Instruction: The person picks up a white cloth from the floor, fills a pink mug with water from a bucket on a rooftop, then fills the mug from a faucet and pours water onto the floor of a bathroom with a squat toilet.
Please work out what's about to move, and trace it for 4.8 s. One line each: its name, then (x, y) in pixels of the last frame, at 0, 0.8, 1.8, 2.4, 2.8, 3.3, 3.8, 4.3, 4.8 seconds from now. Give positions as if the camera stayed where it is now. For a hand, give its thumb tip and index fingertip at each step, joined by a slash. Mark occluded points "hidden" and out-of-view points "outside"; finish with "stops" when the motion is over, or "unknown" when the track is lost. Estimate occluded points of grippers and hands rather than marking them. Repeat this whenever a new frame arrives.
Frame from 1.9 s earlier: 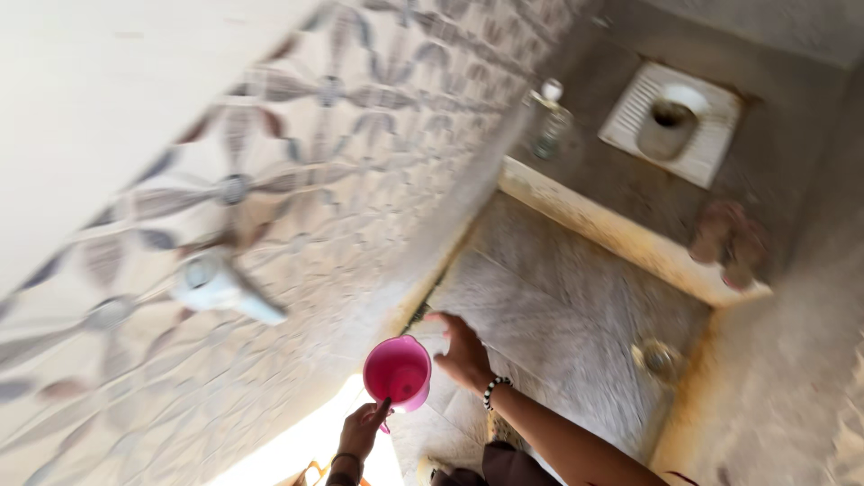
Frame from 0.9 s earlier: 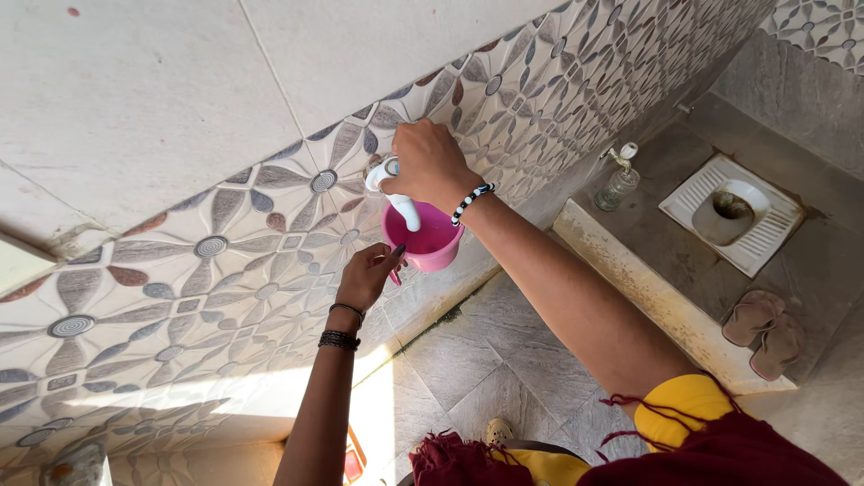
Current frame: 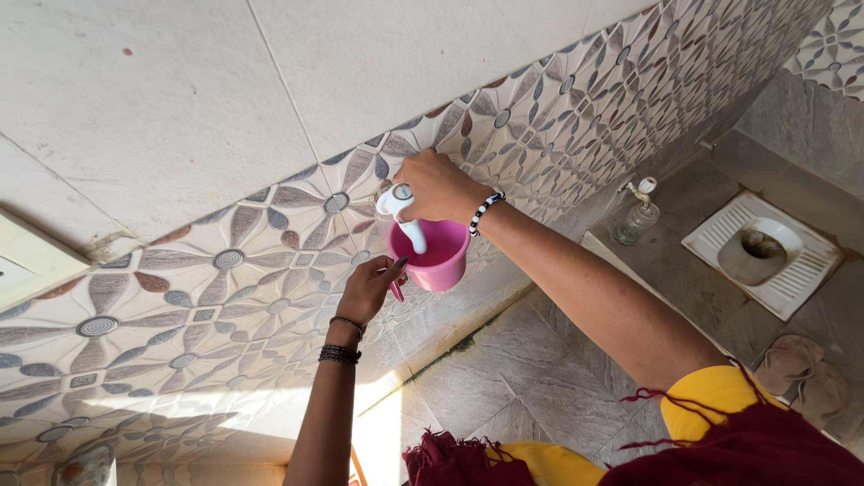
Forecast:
pink plastic mug: (431, 252) (423, 265) (424, 277) (421, 297) (428, 295) (430, 298) (423, 279) stops
left hand: (403, 260)/(401, 279) (398, 286)/(406, 295) (406, 295)/(412, 307) (403, 306)/(411, 317) (400, 304)/(410, 314) (393, 290)/(404, 303) (384, 289)/(395, 279) (383, 282)/(395, 269) (384, 281)/(396, 267)
right hand: (404, 219)/(398, 186) (413, 217)/(388, 190) (411, 220)/(388, 190) (410, 221)/(387, 193) (410, 223)/(387, 194) (410, 223)/(387, 192) (424, 216)/(383, 209) (422, 204)/(383, 209) (419, 205)/(383, 207)

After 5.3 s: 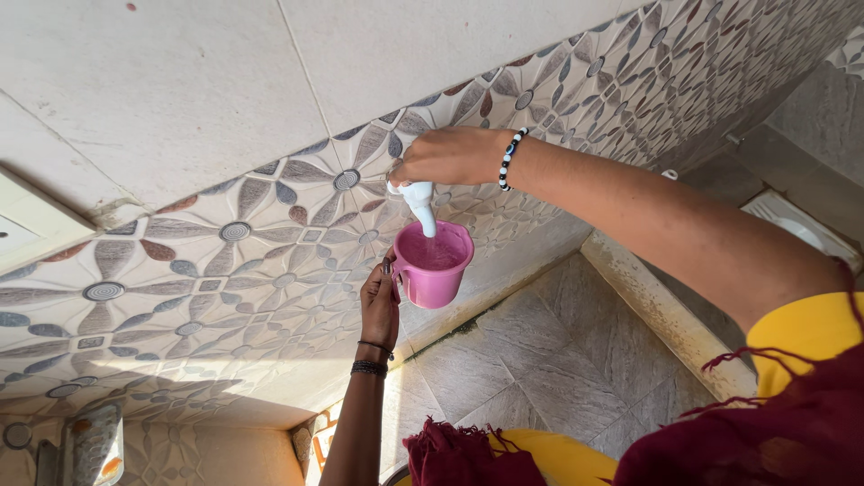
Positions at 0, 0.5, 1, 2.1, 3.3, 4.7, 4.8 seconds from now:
pink plastic mug: (432, 262) (433, 269) (438, 271) (500, 484) outside outside outside
left hand: (384, 266)/(401, 278) (385, 273)/(400, 263) (391, 276)/(405, 271) (443, 476)/(449, 463) outside outside outside
right hand: (416, 188)/(398, 183) (429, 202)/(395, 182) (405, 200)/(405, 168) outside outside outside outside

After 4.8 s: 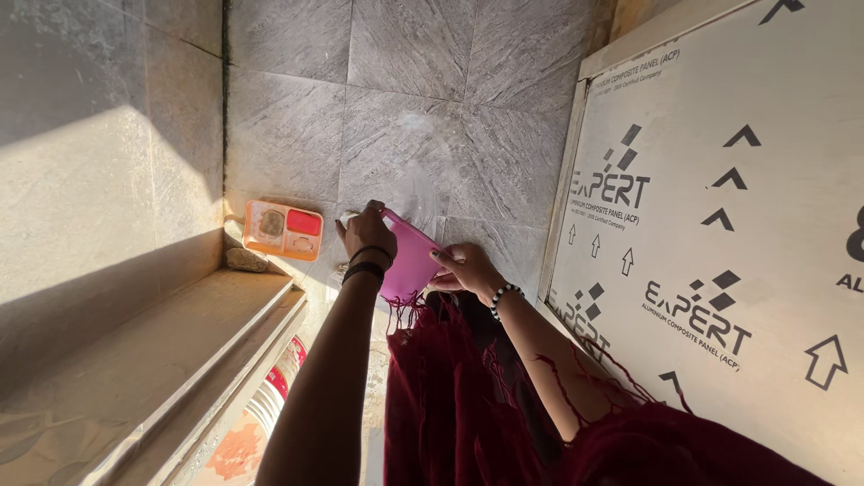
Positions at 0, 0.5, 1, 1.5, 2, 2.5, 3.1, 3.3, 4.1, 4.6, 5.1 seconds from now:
pink plastic mug: (408, 258) (461, 243) (418, 240) (328, 172) (133, 47) outside hidden hidden hidden hidden outside
left hand: (379, 228)/(383, 210) (456, 195)/(451, 192) (383, 246)/(383, 256) (295, 215)/(320, 223) (85, 108)/(147, 132) outside unknown
right hand: (437, 256)/(434, 262) (490, 244)/(483, 253) (450, 266)/(454, 249) (382, 222)/(368, 186) (262, 127)/(188, 62) unknown

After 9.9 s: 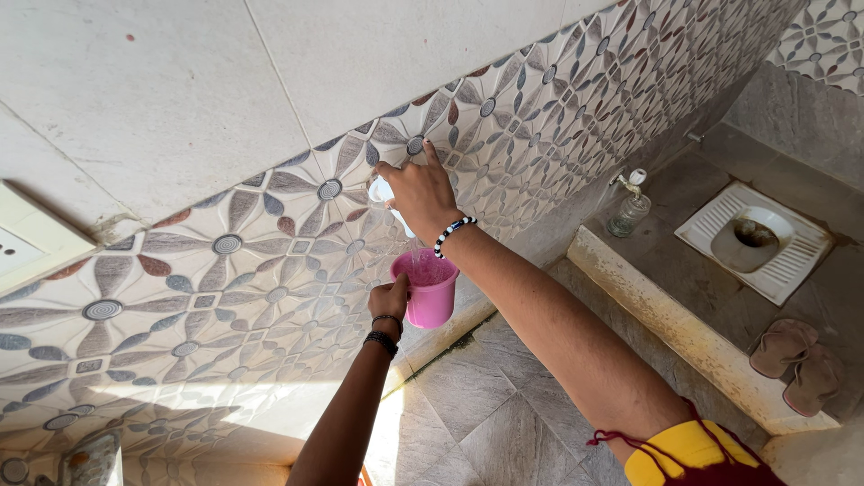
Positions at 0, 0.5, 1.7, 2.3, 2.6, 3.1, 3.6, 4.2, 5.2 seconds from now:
pink plastic mug: (425, 286) (426, 281) (452, 428) outside outside outside outside outside outside
left hand: (404, 276)/(409, 295) (401, 277)/(408, 291) (425, 438)/(428, 447) outside outside outside outside outside outside
right hand: (390, 206)/(381, 167) (400, 208)/(374, 184) (457, 470)/(470, 456) outside outside outside outside outside outside

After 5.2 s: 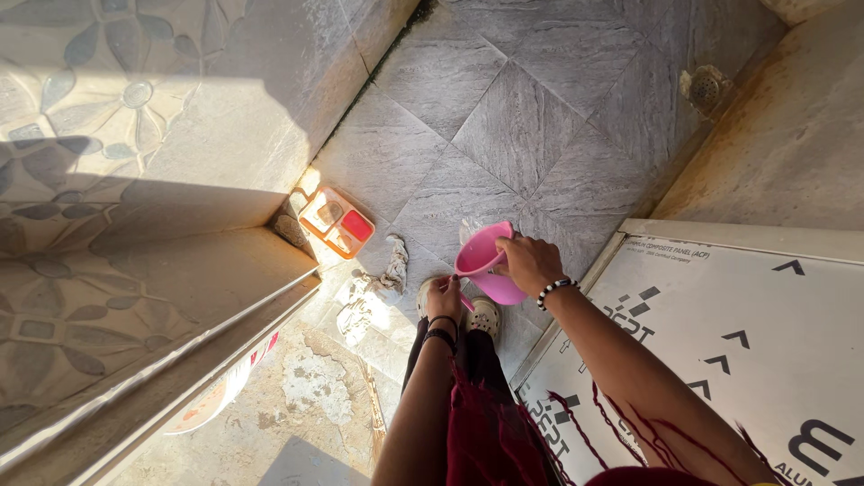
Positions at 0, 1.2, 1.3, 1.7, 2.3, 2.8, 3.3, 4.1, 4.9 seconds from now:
pink plastic mug: (491, 263) (540, 296) (542, 296) (611, 310) (638, 271) (859, 216) hidden hidden hidden
left hand: (456, 273)/(451, 278) (503, 294)/(493, 309) (500, 278)/(487, 294) (593, 262)/(571, 272) (608, 265)/(602, 248) (762, 96)/(804, 53) unknown
right hand: (497, 267)/(501, 245) (537, 293)/(547, 276) (534, 281)/(549, 268) (618, 295)/(634, 295) (670, 298)/(677, 274) outside unknown

